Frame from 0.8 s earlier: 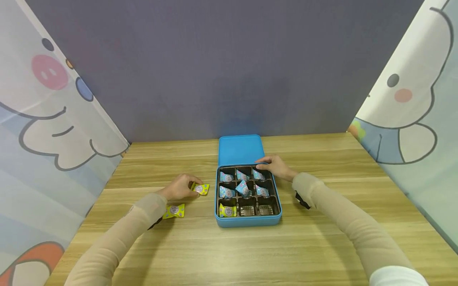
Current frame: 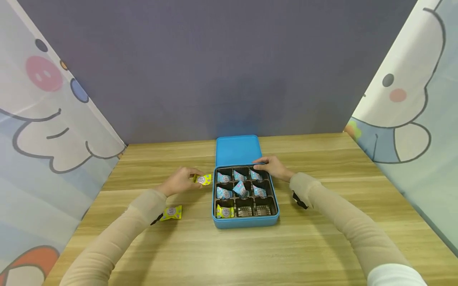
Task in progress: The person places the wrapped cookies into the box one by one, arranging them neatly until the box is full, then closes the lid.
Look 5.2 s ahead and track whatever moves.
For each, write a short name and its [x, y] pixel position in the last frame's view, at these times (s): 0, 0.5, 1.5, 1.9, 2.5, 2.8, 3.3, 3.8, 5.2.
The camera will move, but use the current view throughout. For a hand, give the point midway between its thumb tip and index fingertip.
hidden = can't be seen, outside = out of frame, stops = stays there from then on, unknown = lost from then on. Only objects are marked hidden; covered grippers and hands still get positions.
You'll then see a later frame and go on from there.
yellow wrapped cookie: [204, 180] [208, 176] [233, 186] [236, 192] [241, 198] [241, 201] [243, 204] [244, 205] [244, 209]
left hand: [201, 183] [206, 180] [234, 189] [238, 197] [243, 203] [243, 205] [245, 209] [247, 210] [249, 211]

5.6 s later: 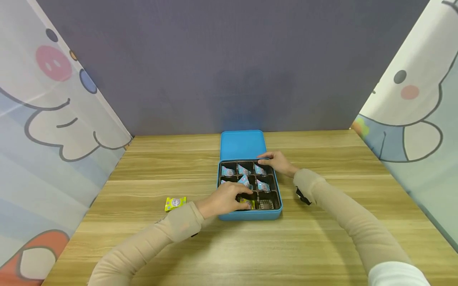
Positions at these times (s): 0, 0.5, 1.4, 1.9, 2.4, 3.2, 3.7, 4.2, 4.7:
yellow wrapped cookie: [175, 203] [175, 203] [175, 203] [175, 203] [175, 203] [178, 202] [178, 202] [179, 202] [184, 195]
left hand: [252, 203] [245, 201] [208, 195] [188, 195] [178, 199] [175, 209] [174, 208] [175, 208] [179, 201]

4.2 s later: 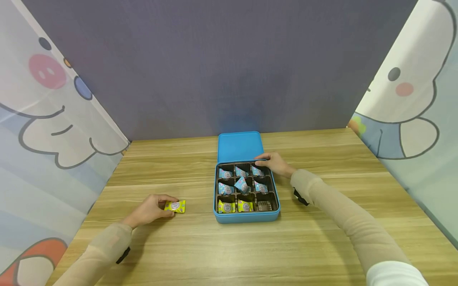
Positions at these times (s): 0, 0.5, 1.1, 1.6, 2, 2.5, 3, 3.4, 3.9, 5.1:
yellow wrapped cookie: [175, 207] [179, 200] [188, 194] [199, 194] [210, 192] [225, 193] [232, 194] [236, 193] [241, 192] [255, 196]
left hand: [173, 212] [177, 205] [185, 199] [198, 199] [209, 196] [225, 196] [232, 198] [237, 198] [242, 195] [257, 200]

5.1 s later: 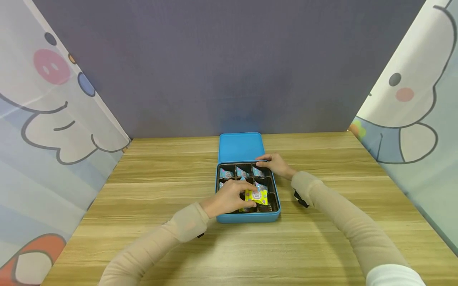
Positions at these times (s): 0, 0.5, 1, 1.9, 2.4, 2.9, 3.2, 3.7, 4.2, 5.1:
yellow wrapped cookie: [257, 196] [260, 197] [264, 200] [262, 201] [264, 204] stops
left hand: [258, 201] [262, 201] [266, 205] [269, 204] [269, 203] [266, 200] [261, 194] [241, 174] [214, 150] [209, 142]
right hand: [256, 163] [256, 163] [256, 163] [256, 163] [255, 163] [256, 163] [257, 161] [266, 150] [282, 142] [275, 139]

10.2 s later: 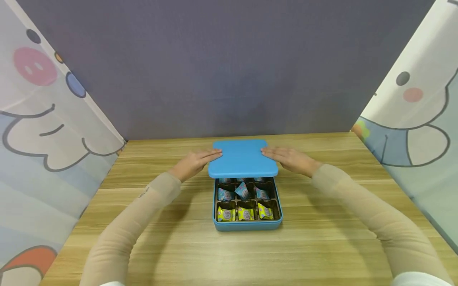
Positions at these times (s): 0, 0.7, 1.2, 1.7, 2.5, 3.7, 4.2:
blue tin lid: [242, 158] [247, 172] [247, 180] [246, 187] stops
left hand: [213, 158] [215, 175] [218, 183] [218, 190] [218, 194] [218, 193] [216, 168]
right hand: [271, 155] [277, 168] [276, 180] [274, 189] [274, 193] [275, 192] [271, 165]

